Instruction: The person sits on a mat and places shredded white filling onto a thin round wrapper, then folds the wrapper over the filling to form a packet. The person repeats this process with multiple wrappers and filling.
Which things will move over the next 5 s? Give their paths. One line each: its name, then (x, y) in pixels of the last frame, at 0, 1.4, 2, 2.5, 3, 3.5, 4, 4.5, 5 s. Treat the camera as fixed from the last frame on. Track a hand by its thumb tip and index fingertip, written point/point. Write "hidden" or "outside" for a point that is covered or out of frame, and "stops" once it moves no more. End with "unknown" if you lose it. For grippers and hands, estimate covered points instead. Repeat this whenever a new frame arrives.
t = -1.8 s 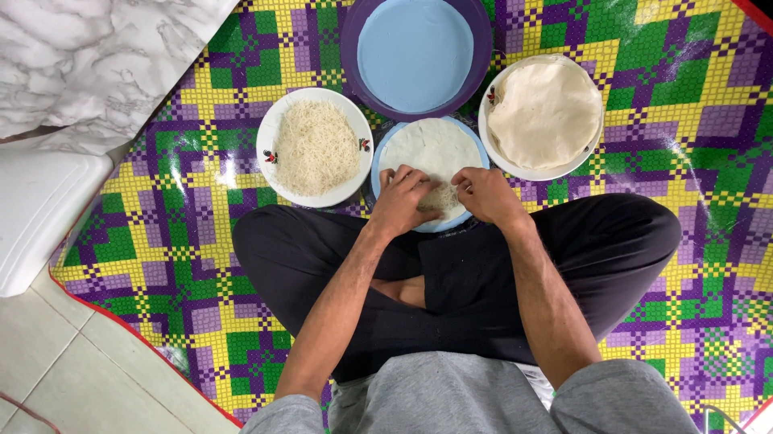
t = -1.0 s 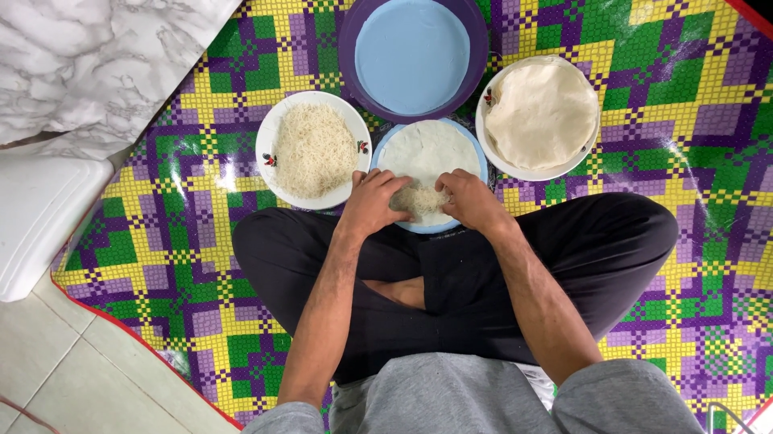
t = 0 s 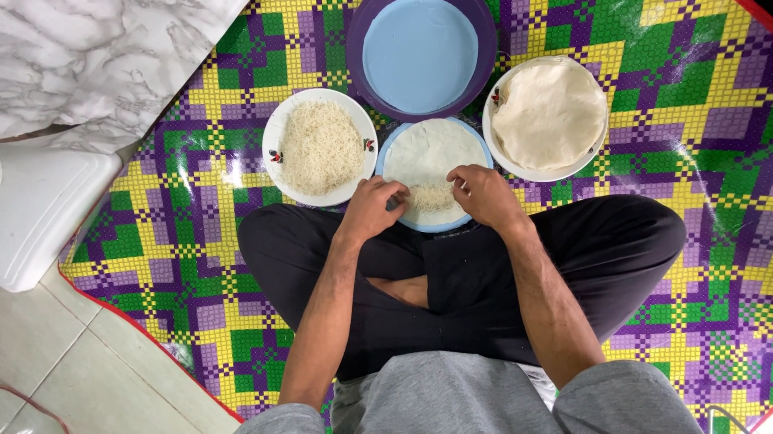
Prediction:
left hand: (408, 202)/(407, 194) (402, 191)/(397, 188) (408, 200)/(407, 193) (417, 208)/(404, 210) (425, 208)/(409, 206) (424, 196)/(409, 205) (422, 202)/(407, 206) (414, 207)/(405, 208) (406, 208)/(397, 205)
right hand: (459, 189)/(449, 181) (474, 149)/(475, 134) (463, 178)/(459, 170) (461, 208)/(463, 199) (459, 193)/(460, 193) (459, 187)/(459, 187) (458, 186)/(459, 185) (460, 188)/(462, 186) (462, 187)/(468, 186)

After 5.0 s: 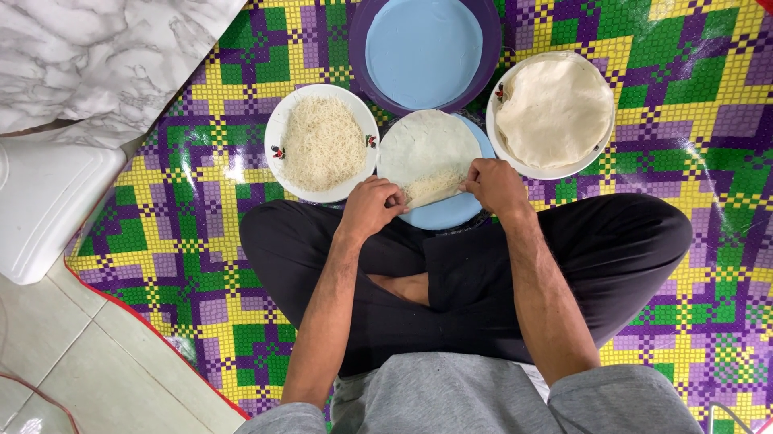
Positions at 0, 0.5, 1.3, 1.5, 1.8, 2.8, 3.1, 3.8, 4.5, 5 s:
thin round white wrapper with shredded filling: (429, 157) (433, 150) stops
left hand: (408, 208)/(399, 205) (406, 196)/(397, 195) (402, 197)/(397, 195) (400, 194)/(397, 192) (406, 190)/(405, 192) (468, 225)/(463, 178) (466, 223)/(462, 177) (467, 223)/(465, 179) (458, 210)/(458, 191) (456, 210)/(459, 175)
right hand: (465, 187)/(471, 186) (472, 186)/(476, 194) (474, 189)/(487, 170) (474, 190)/(491, 168) (475, 187)/(492, 164) (474, 175)/(487, 159) (479, 192)/(486, 163) (488, 171)/(488, 162) (465, 161)/(457, 159) (470, 164)/(466, 163)

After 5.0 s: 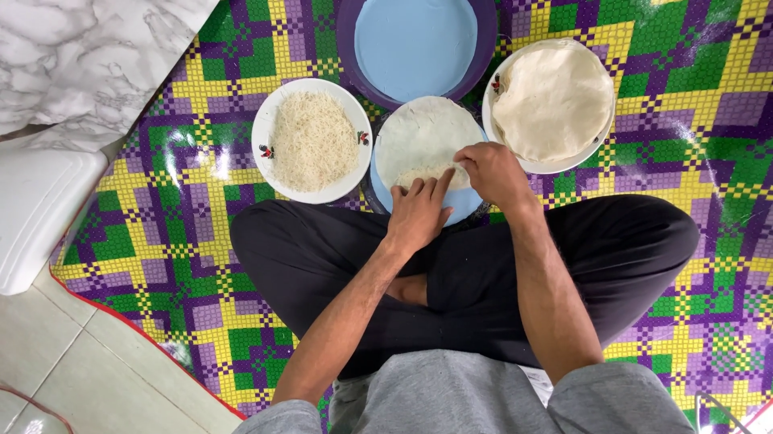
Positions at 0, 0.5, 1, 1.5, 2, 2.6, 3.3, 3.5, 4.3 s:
left hand: (448, 208)/(450, 173) (447, 195)/(454, 176) (452, 195)/(449, 188) (451, 200)/(450, 181) (452, 200)/(448, 187) (451, 208)/(448, 189) (450, 205)/(449, 181) (451, 206)/(450, 179) (455, 205)/(451, 169)
right hand: (462, 160)/(457, 159) (474, 169)/(480, 168) (462, 182)/(471, 171) (462, 181)/(466, 167) (463, 182)/(475, 167) (465, 185)/(452, 171) (466, 189)/(453, 171) (464, 189)/(452, 170) (462, 191)/(455, 155)

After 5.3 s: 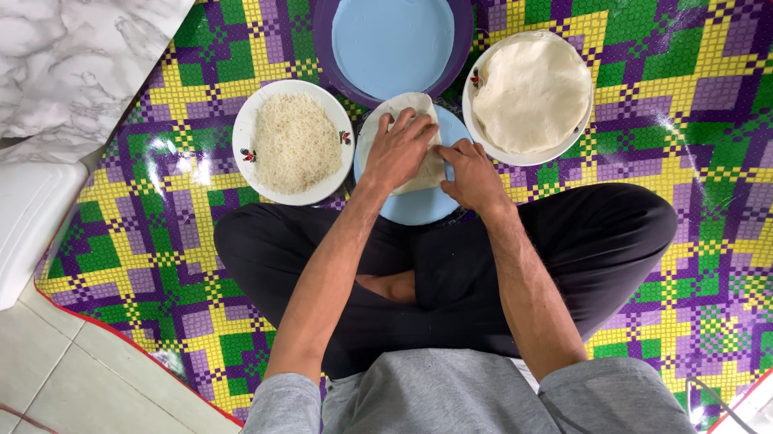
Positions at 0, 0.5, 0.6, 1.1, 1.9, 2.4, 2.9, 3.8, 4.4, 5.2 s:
thin round white wrapper with shredded filling: (413, 151) (415, 152) (415, 153) (415, 153) (399, 145) stops
left hand: (426, 143)/(431, 133) (429, 148)/(432, 127) (429, 147)/(431, 127) (432, 152)/(433, 126) (393, 195)/(378, 182) (389, 189)/(377, 184) (387, 188)/(353, 167) (375, 190)/(362, 168) (383, 186)/(384, 161) (379, 191)/(385, 170)
right hand: (445, 185)/(438, 149) (446, 185)/(436, 152) (447, 184)/(437, 151) (446, 185)/(438, 150) (442, 186)/(434, 150) (444, 184)/(428, 160) (428, 185)/(430, 178) (420, 183)/(430, 178) stops

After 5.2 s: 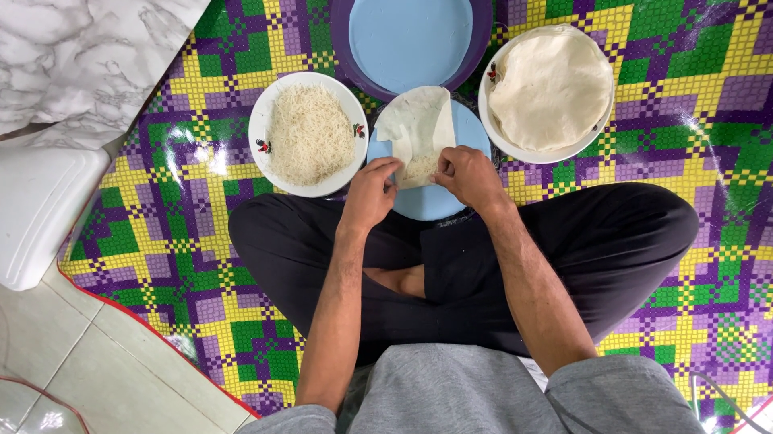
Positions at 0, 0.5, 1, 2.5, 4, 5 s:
left hand: (393, 185)/(399, 164) (401, 186)/(400, 165) (398, 188)/(402, 166) (387, 136)/(371, 127) (385, 119)/(389, 117) (398, 127)/(390, 120)
right hand: (435, 179)/(445, 174) (435, 179)/(444, 172) (435, 179)/(444, 163) (437, 179)/(411, 155) stops

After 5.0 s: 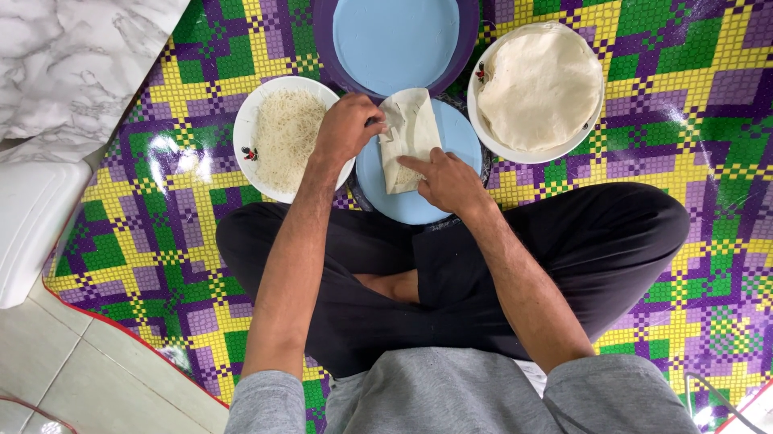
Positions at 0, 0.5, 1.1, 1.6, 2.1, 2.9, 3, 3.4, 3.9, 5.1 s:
left hand: (387, 128)/(378, 121) (388, 127)/(377, 125) (382, 121)/(381, 127) (394, 193)/(388, 190) (403, 193)/(390, 189) (407, 195)/(391, 186) (407, 193)/(391, 186) (405, 191)/(393, 184) (405, 191)/(394, 183) (403, 187)/(396, 178)
right hand: (425, 180)/(400, 158) (425, 181)/(400, 159) (426, 180)/(400, 158) (425, 183)/(400, 156) (422, 181)/(411, 144) (438, 194)/(436, 175) (438, 192)/(435, 176) (437, 183)/(433, 177) (438, 182)/(432, 172) (427, 178)/(416, 164)

